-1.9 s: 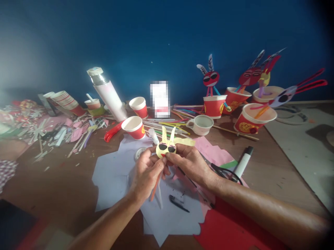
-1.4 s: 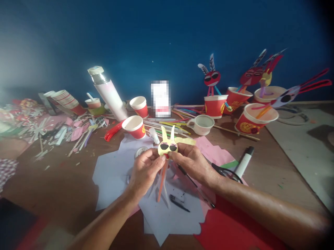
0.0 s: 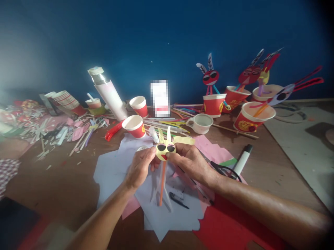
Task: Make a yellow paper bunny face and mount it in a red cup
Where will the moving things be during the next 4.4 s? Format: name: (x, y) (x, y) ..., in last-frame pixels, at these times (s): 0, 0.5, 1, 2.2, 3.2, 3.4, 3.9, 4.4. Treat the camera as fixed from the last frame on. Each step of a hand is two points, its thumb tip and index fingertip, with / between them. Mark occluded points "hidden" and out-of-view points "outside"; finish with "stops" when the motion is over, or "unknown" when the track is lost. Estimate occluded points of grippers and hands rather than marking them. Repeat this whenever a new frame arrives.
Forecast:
yellow paper bunny face on straws: (165, 151) (165, 152) (165, 151) (168, 146) (155, 141) (158, 142) (157, 145) (149, 142)
left hand: (154, 148)/(157, 165) (160, 152)/(153, 166) (162, 156)/(157, 165) (157, 149)/(167, 157) (158, 150)/(157, 155) (160, 151)/(160, 156) (159, 150)/(162, 153) (152, 146)/(153, 148)
right hand: (168, 154)/(172, 161) (168, 155)/(174, 162) (168, 154)/(173, 161) (169, 148)/(169, 153) (160, 162)/(162, 165) (162, 164)/(164, 168) (167, 167)/(169, 172) (167, 158)/(170, 165)

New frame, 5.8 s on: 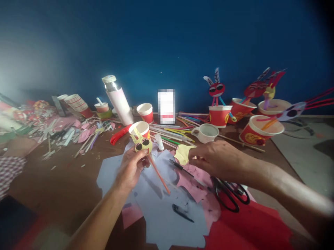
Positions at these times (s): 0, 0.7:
right hand: (194, 159)/(196, 165) (238, 186)/(232, 184)

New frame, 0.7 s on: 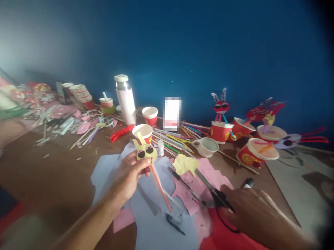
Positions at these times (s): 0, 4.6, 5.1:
yellow paper bunny face on straws: (147, 155) (154, 164) (154, 163)
left hand: (152, 159)/(150, 160) (160, 165)/(160, 169) (160, 165)/(159, 169)

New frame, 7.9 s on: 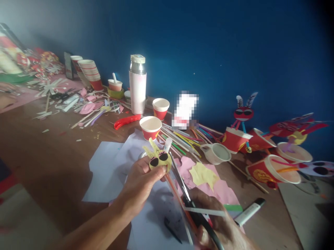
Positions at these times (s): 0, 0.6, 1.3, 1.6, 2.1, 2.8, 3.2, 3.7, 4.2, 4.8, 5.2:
yellow paper bunny face on straws: (160, 162) (163, 164) (164, 165) (164, 165) (164, 165) (162, 161) (154, 155) (148, 152) (153, 156) (145, 144) (131, 137)
black-handled scissors: (188, 199) (188, 197) (188, 197) (188, 197) (189, 197) (192, 187) (204, 177) (215, 172) (209, 179) (227, 170) (173, 205)
left hand: (167, 166)/(167, 169) (169, 169)/(169, 171) (170, 170)/(170, 172) (170, 170)/(170, 171) (170, 170)/(170, 172) (169, 166)/(167, 165) (160, 158)/(158, 161) (152, 155)/(148, 155) (158, 161)/(155, 158) (149, 150)/(149, 145) (139, 139)/(136, 142)
right hand: (194, 238)/(182, 205) (191, 225)/(180, 203) (192, 226)/(181, 205) (192, 224)/(185, 215) (191, 224)/(181, 201) (192, 202)/(184, 195) (203, 192)/(196, 183) (213, 183)/(206, 168) (210, 196)/(197, 185) (211, 174)/(208, 170) (190, 225)/(179, 206)

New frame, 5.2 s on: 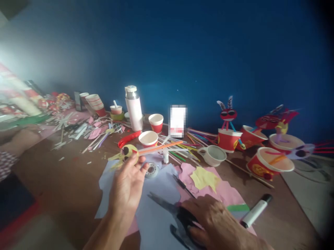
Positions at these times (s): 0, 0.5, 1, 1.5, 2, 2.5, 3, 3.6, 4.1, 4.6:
yellow paper bunny face on straws: (129, 152) (174, 165) (196, 182) (188, 203) (155, 161) (148, 162) (147, 169) (154, 174) stops
black-handled scissors: (177, 211) (195, 226) (195, 226) (195, 226) (188, 217) (184, 211) (188, 195) (185, 199) stops
left hand: (136, 153)/(134, 155) (184, 168)/(181, 169) (183, 180)/(186, 171) (199, 198)/(194, 204) (158, 154)/(158, 161) (151, 155)/(152, 155) (151, 161)/(151, 167) (158, 166)/(158, 170) stops
right hand: (197, 230)/(183, 212) (199, 189)/(200, 201) (215, 168)/(207, 178) (202, 180)/(199, 191) unknown

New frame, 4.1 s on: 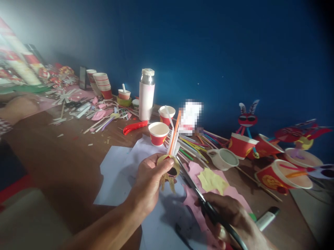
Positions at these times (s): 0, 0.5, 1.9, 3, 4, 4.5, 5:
yellow paper bunny face on straws: (169, 167) (169, 166) (170, 167) (166, 159) (180, 176) (166, 153) (159, 151)
black-handled scissors: (202, 200) (203, 201) (205, 201) (211, 193) (215, 193) (186, 204) (177, 222)
left hand: (175, 159)/(172, 165) (176, 159)/(171, 164) (177, 161)/(172, 167) (169, 151)/(167, 153) (187, 168)/(183, 173) (168, 149)/(164, 148) unknown
right hand: (213, 231)/(193, 210) (208, 229)/(192, 210) (205, 230)/(199, 217) (223, 222)/(205, 212) (221, 210)/(198, 199) (183, 236)/(178, 210) (185, 245)/(172, 216)

